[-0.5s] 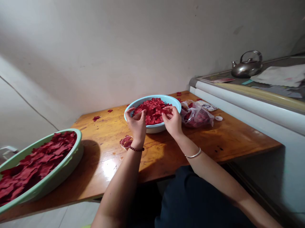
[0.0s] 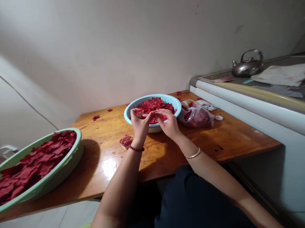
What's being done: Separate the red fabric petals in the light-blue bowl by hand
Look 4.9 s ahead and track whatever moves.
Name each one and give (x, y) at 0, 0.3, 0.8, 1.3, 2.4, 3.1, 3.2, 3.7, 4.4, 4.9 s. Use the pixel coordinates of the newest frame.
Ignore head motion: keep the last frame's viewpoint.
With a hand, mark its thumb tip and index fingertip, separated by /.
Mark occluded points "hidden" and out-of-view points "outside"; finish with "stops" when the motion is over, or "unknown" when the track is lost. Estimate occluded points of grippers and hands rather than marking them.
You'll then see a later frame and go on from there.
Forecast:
stack of red fabric petals: (154, 115) (170, 111) hidden hidden hidden hidden hidden hidden hidden hidden
small bunch of red fabric petals: hidden hidden hidden hidden hidden hidden hidden hidden (190, 111) (171, 115)
left hand: (154, 110)/(139, 111) (145, 108)/(133, 111) (139, 108)/(131, 109) (138, 108)/(134, 109) (155, 118)/(155, 120) (162, 120)/(162, 120) (164, 120)/(164, 119) (195, 151)/(198, 150) (167, 157)/(173, 156) (162, 150)/(166, 149)
right hand: (154, 115)/(152, 115) (167, 107)/(165, 108) (156, 117)/(155, 116) (149, 123)/(152, 127) (184, 112)/(178, 110) (194, 115)/(188, 107) (192, 112)/(186, 107) (186, 117)/(189, 117) (189, 109)/(188, 111) (167, 115)/(169, 117)

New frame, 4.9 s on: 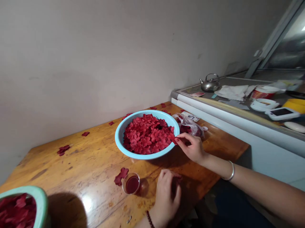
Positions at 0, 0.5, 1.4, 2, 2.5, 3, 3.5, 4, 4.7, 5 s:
small bunch of red fabric petals: (177, 140) (176, 175) (196, 221) (157, 160) (165, 165) (168, 168) (164, 168) (162, 168) (165, 168) (167, 170)
left hand: (174, 182)/(180, 180) (167, 174)/(170, 170) (168, 175)/(169, 168) (162, 170)/(163, 163) (169, 169)/(164, 165) (167, 168)/(169, 167) (156, 164)/(155, 165) (159, 166)/(157, 167) (160, 168)/(161, 168) (163, 170)/(163, 170)
right hand: (174, 140)/(175, 141) (182, 176)/(179, 178) (193, 216)/(198, 212) (160, 167)/(157, 160) (167, 168)/(167, 156) (170, 174)/(169, 168) (172, 170)/(170, 166) (165, 137)/(168, 133) (167, 155)/(158, 151) (170, 156)/(163, 155)

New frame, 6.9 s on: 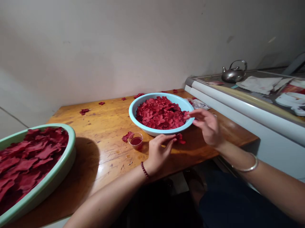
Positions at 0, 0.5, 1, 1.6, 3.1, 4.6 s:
small bunch of red fabric petals: (180, 139) (179, 144) (179, 142) (179, 144) (182, 142) (170, 109)
left hand: (175, 140)/(177, 137) (173, 144)/(179, 141) (168, 141)/(174, 137) (179, 143)/(174, 145) (185, 144)/(178, 145) (161, 112)/(169, 103)
right hand: (189, 122)/(184, 116) (174, 147)/(175, 147) (185, 137)/(184, 139) (180, 145)/(177, 144) (180, 140)/(177, 138) (168, 113)/(169, 113)

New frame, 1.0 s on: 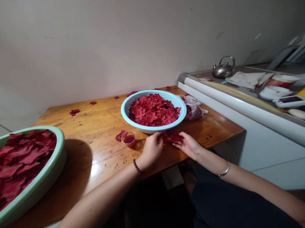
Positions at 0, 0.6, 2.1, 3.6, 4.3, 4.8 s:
small bunch of red fabric petals: (172, 138) (171, 140) (174, 137) (161, 106) (179, 112) (162, 107)
left hand: (161, 138)/(167, 134) (172, 139)/(167, 141) (177, 139)/(170, 141) (153, 109)/(160, 100) (160, 109)/(150, 105) (160, 104)/(153, 105)
right hand: (177, 132)/(177, 134) (172, 140)/(170, 140) (172, 136)/(169, 134) (160, 110)/(160, 110) (173, 104)/(175, 104) (159, 107)/(159, 107)

